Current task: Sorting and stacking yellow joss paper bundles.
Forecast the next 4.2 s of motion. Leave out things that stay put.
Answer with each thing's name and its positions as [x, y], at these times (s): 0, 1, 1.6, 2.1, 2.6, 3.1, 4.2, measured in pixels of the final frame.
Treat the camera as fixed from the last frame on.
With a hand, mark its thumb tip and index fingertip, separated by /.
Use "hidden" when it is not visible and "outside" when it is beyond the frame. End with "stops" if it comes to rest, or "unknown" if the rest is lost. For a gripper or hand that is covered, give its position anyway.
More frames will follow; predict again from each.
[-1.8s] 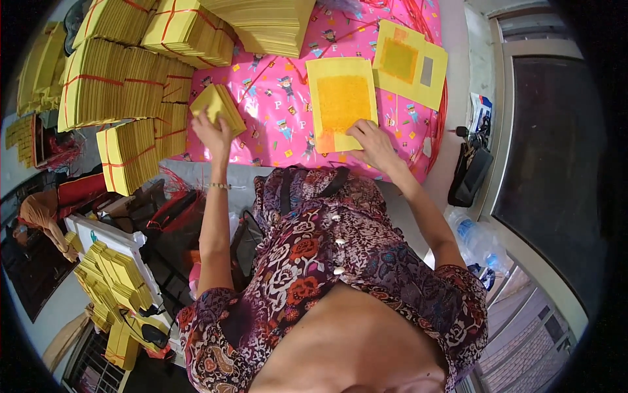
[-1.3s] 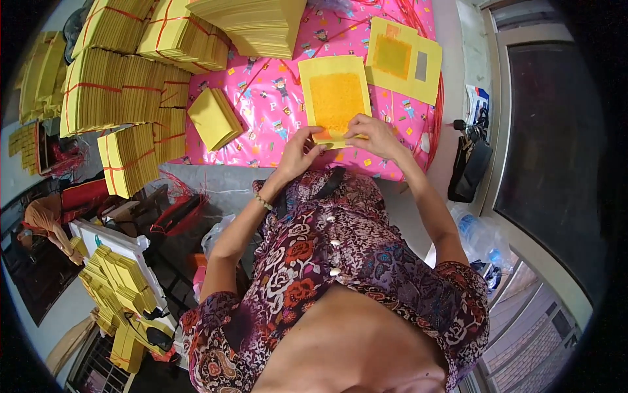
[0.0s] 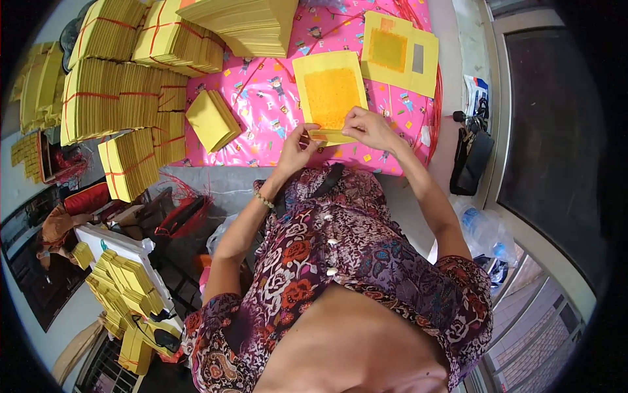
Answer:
yellow joss paper sheaf: [331, 96] [326, 67] [341, 99] [334, 109] [329, 106] [334, 112] [316, 130]
left hand: [320, 141]/[318, 129] [307, 83]/[309, 78] [318, 96]/[304, 70] [320, 105]/[314, 84] [315, 95]/[316, 78] [320, 104]/[315, 81] [301, 120]/[299, 103]
right hand: [348, 133]/[351, 130] [347, 75]/[337, 69] [347, 99]/[344, 85] [338, 111]/[338, 93] [331, 102]/[330, 91] [334, 113]/[338, 91] [340, 93]/[336, 102]

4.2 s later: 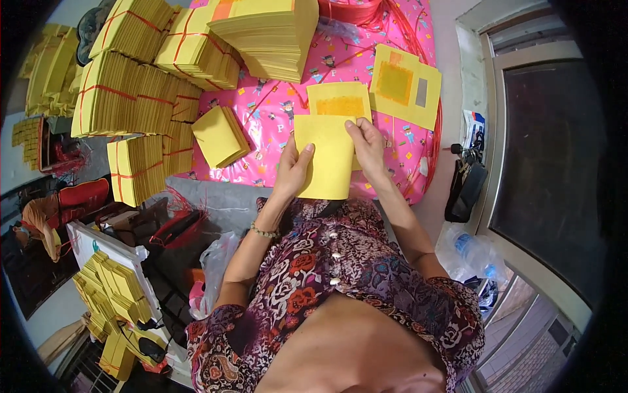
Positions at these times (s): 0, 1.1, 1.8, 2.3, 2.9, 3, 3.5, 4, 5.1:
yellow joss paper sheaf: [325, 155] [273, 160] [259, 155] [210, 137] [221, 136] stops
yellow joss paper sheaf: [341, 108] [341, 108] [341, 108] [341, 108] [341, 108] [341, 108] [341, 108] [341, 108] [341, 125]
left hand: [311, 144]/[310, 128] [265, 152]/[262, 139] [250, 152]/[247, 143] [199, 136]/[200, 131] [210, 134]/[211, 132] [211, 134]/[210, 132] [212, 132]/[213, 132] [208, 135]/[188, 140] [326, 173]/[323, 152]
right hand: [349, 122]/[345, 130] [297, 159]/[301, 169] [297, 166]/[296, 168] [359, 146]/[358, 142] [358, 160]/[360, 146] [356, 167]/[357, 150] [356, 172]/[357, 152] [356, 172]/[355, 154] [353, 164]/[353, 161]

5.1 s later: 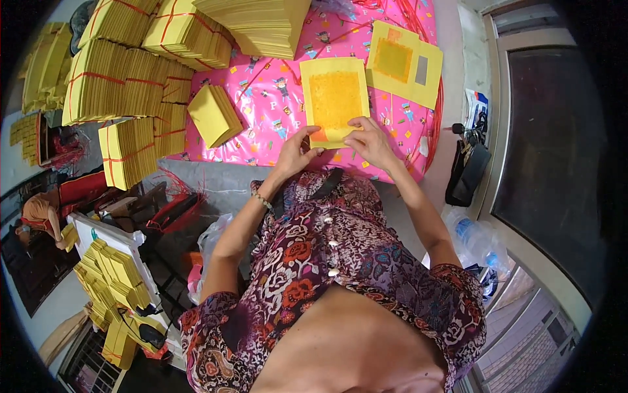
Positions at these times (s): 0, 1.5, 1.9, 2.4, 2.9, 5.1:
yellow joss paper sheaf: [336, 101] [340, 77] [349, 96] [344, 112] [338, 110] [303, 133]
left hand: [321, 152]/[318, 130] [320, 88]/[324, 83] [320, 103]/[309, 90] [330, 110]/[327, 90] [326, 103]/[328, 91] [290, 127]/[289, 109]
right hand: [349, 142]/[349, 140] [355, 88]/[346, 82] [348, 102]/[349, 88] [342, 116]/[349, 94] [342, 109]/[347, 94] [323, 132]/[318, 134]

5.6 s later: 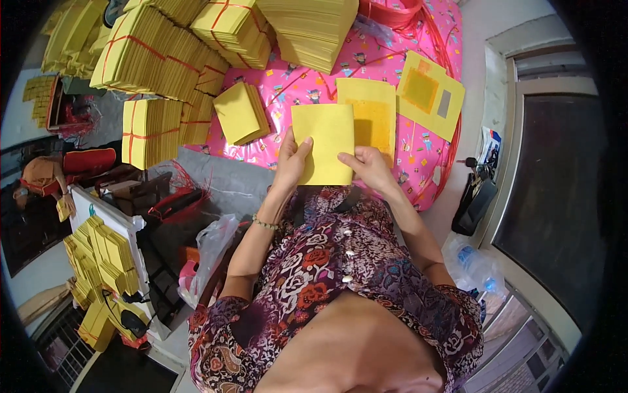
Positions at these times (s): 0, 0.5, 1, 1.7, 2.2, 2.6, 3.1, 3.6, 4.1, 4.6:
yellow joss paper sheaf: [323, 143] [312, 155] [236, 126] [238, 116] stops
left hand: [309, 137]/[306, 121] [298, 146]/[296, 130] [228, 127]/[229, 119] [230, 115]/[229, 113] [224, 114]/[213, 116] [292, 132]/[286, 119] [346, 161]/[345, 144] [344, 160]/[345, 144] [345, 162]/[346, 145] [347, 131]/[346, 124]
right hand: [340, 156]/[336, 161] [335, 137]/[332, 144] [359, 137]/[354, 135] [374, 154]/[375, 148] [367, 169]/[370, 154] [368, 164]/[370, 157] [367, 160]/[368, 157] [367, 159]/[368, 156] [368, 158]/[368, 156] [384, 150]/[392, 145]

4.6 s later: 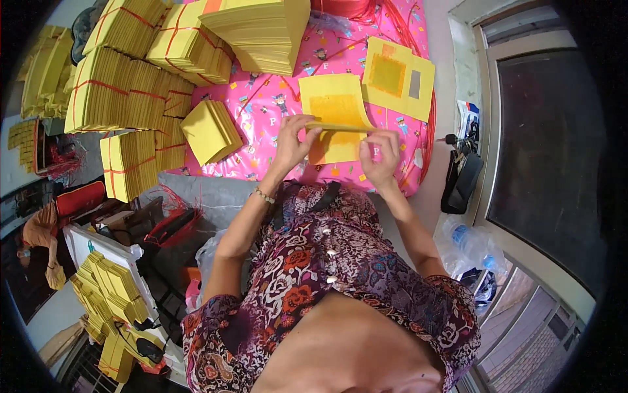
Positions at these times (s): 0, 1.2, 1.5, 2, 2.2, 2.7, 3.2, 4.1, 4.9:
yellow joss paper sheaf: [336, 114] [338, 127] [336, 129] [336, 129] [334, 128] [341, 133] [338, 138] [330, 141] [298, 152]
left hand: [318, 131]/[316, 124] [330, 126]/[316, 97] [326, 127]/[321, 109] [325, 123]/[325, 108] [324, 121]/[324, 105] [327, 129]/[322, 110] [324, 131]/[321, 111] [318, 132]/[317, 113] [285, 145]/[284, 130]
right hand: [358, 143]/[364, 138] [344, 126]/[343, 113] [341, 130]/[343, 114] [341, 128]/[342, 113] [339, 126]/[341, 110] [340, 136]/[343, 117] [339, 138]/[341, 122] [351, 115]/[344, 110] [312, 143]/[308, 147]

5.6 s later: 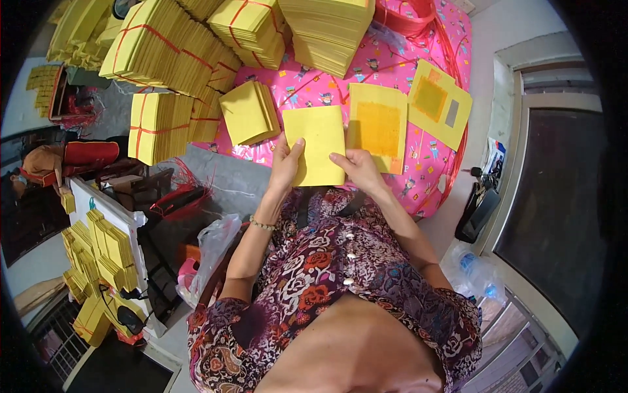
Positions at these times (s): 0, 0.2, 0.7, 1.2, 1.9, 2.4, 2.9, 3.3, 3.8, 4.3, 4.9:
yellow joss paper sheaf: [315, 146] [305, 140] [240, 115] [248, 114] [246, 111] stops
yellow joss paper sheaf: [378, 127] [378, 127] [378, 127] [378, 127] [378, 127] [373, 127] [370, 125] [370, 125] [374, 120] [388, 115] [386, 138]
left hand: [302, 139]/[301, 126] [292, 136]/[290, 124] [228, 114]/[229, 110] [238, 113]/[228, 112] [245, 112]/[234, 102] [347, 171]/[349, 152] [345, 166]/[347, 153] [346, 165]/[347, 152] [350, 142]/[349, 132] [370, 123]/[371, 117] [372, 134]/[362, 109]
right hand: [331, 157]/[327, 161] [327, 161]/[322, 162] [370, 156]/[367, 151] [379, 162]/[379, 157] [370, 174]/[374, 157] [369, 171]/[371, 163] [367, 166]/[368, 163] [367, 164]/[369, 162] [382, 150]/[389, 143] [404, 124]/[380, 113] [383, 142]/[385, 126]

